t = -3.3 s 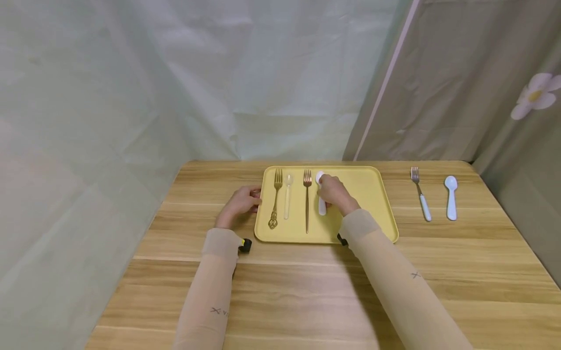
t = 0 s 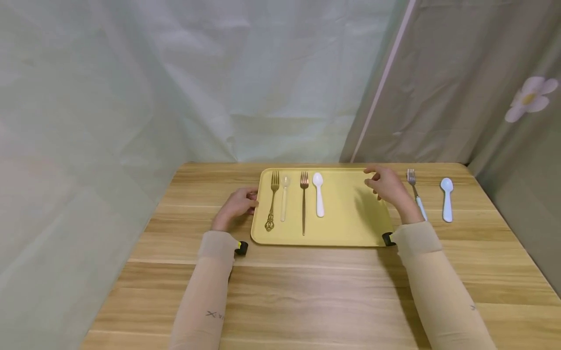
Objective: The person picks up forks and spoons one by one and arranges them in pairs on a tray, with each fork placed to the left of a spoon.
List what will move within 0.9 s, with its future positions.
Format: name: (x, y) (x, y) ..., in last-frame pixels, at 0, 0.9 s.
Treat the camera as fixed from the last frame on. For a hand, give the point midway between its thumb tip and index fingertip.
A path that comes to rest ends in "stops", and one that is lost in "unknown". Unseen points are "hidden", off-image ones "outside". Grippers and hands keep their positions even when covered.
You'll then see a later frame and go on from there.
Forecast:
right hand: (356, 176) (371, 173)

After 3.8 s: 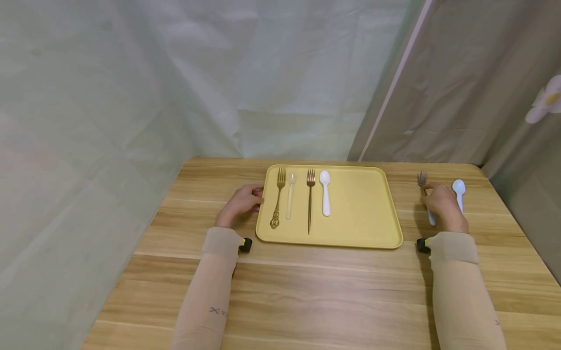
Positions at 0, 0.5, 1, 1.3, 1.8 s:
blue-handled metal fork: (427, 198) (427, 199) (425, 196) (423, 193) (419, 190)
right hand: (417, 191) (418, 193) (417, 189) (415, 185) (410, 181)

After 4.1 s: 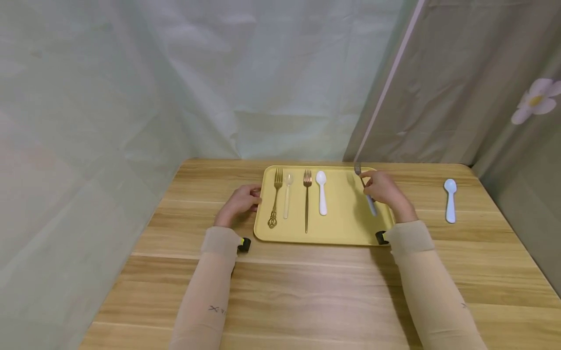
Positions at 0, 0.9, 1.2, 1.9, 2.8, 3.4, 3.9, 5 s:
blue-handled metal fork: (366, 190) (354, 191) (351, 192) (348, 195) (345, 197) stops
right hand: (354, 183) (344, 187) (342, 188) (340, 190) (337, 191) (337, 192) (336, 191) (353, 182)

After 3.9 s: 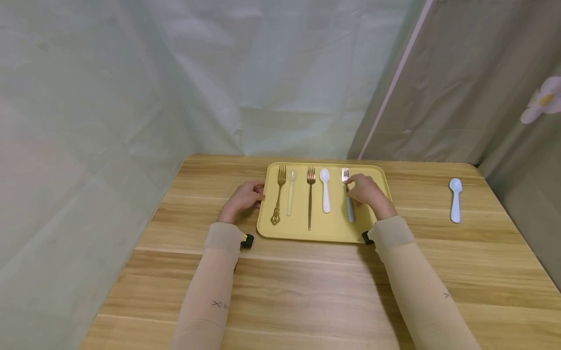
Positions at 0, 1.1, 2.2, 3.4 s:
right hand: (340, 189) (357, 180) (374, 180) (386, 183)

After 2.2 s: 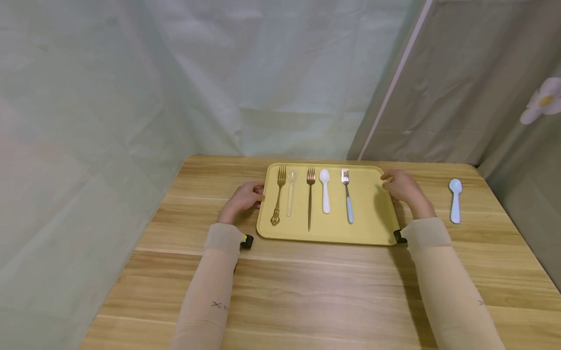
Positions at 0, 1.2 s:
right hand: (374, 181) (386, 184)

